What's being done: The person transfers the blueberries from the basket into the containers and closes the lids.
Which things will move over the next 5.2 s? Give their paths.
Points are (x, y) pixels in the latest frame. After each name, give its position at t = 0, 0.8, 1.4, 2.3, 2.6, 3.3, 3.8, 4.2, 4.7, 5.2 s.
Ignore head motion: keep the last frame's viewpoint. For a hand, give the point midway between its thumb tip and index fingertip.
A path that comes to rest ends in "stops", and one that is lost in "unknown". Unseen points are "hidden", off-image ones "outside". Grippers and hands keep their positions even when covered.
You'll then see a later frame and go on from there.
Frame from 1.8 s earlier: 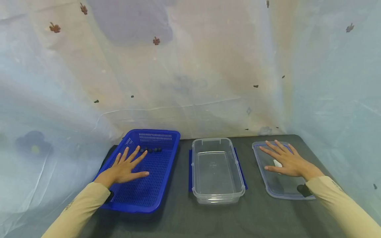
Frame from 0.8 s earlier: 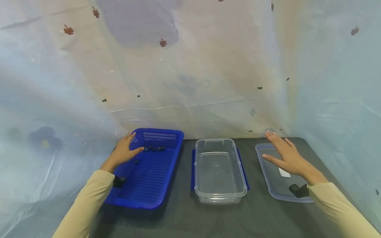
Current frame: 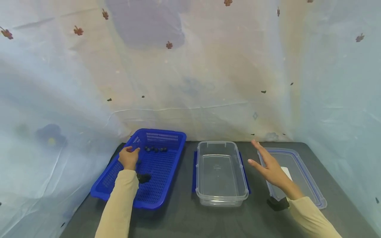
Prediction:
blueberry: (139, 162) hidden hidden (141, 161) (141, 160) (145, 155) (149, 145) (156, 139) (170, 135) (185, 136)
left hand: (131, 149) (136, 159) (137, 161) (139, 162) (138, 162) (142, 156) (146, 146) (153, 140) (168, 137) (184, 138)
right hand: (250, 153) (236, 163) (234, 167) (236, 169) (236, 168) (237, 169) (236, 171) (236, 173) stops

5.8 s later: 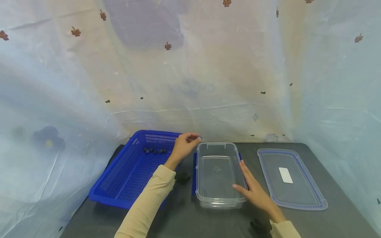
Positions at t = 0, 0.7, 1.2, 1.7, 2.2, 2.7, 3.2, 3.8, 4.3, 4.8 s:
blueberry: (199, 138) (216, 142) (222, 148) (225, 153) (225, 157) (224, 160) stops
left hand: (199, 139) (214, 143) (220, 148) (223, 153) (223, 159) (222, 162) (220, 160) (219, 149) (214, 140) (205, 132)

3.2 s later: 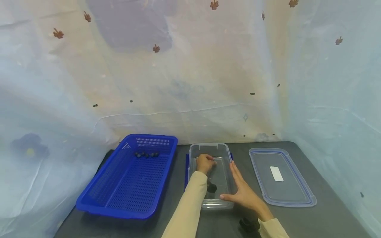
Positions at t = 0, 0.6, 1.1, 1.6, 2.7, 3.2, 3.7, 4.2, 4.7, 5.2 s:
left hand: (212, 162) (211, 151) (205, 142) (196, 134) (161, 127) (148, 134) (141, 138) (142, 147) (143, 152) (145, 153)

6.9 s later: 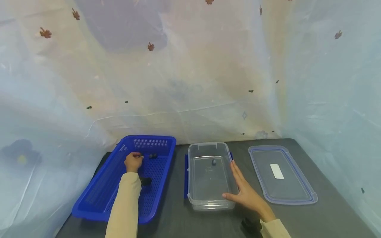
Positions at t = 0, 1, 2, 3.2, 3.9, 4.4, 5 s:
blueberry: (141, 156) (143, 141) (166, 139) (208, 145) (214, 155) (220, 163) (221, 168)
left hand: (137, 156) (139, 141) (164, 140) (206, 147) (213, 157) (218, 166) (219, 170)

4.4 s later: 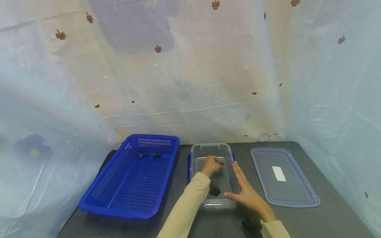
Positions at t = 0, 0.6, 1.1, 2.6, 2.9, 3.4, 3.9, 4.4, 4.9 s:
left hand: (221, 167) (221, 170) (219, 170) (213, 140) (204, 134) (177, 129) (162, 132) (154, 140) (150, 147)

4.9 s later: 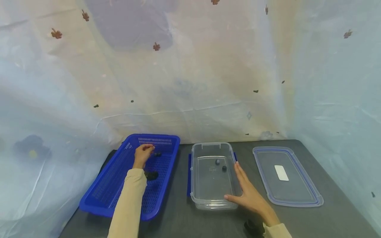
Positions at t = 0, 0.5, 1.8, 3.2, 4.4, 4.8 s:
blueberry: (155, 154) (155, 154) (153, 154) (152, 147) (156, 137) (160, 135)
left hand: (150, 147) (150, 153) (152, 155) (149, 148) (152, 138) (156, 136)

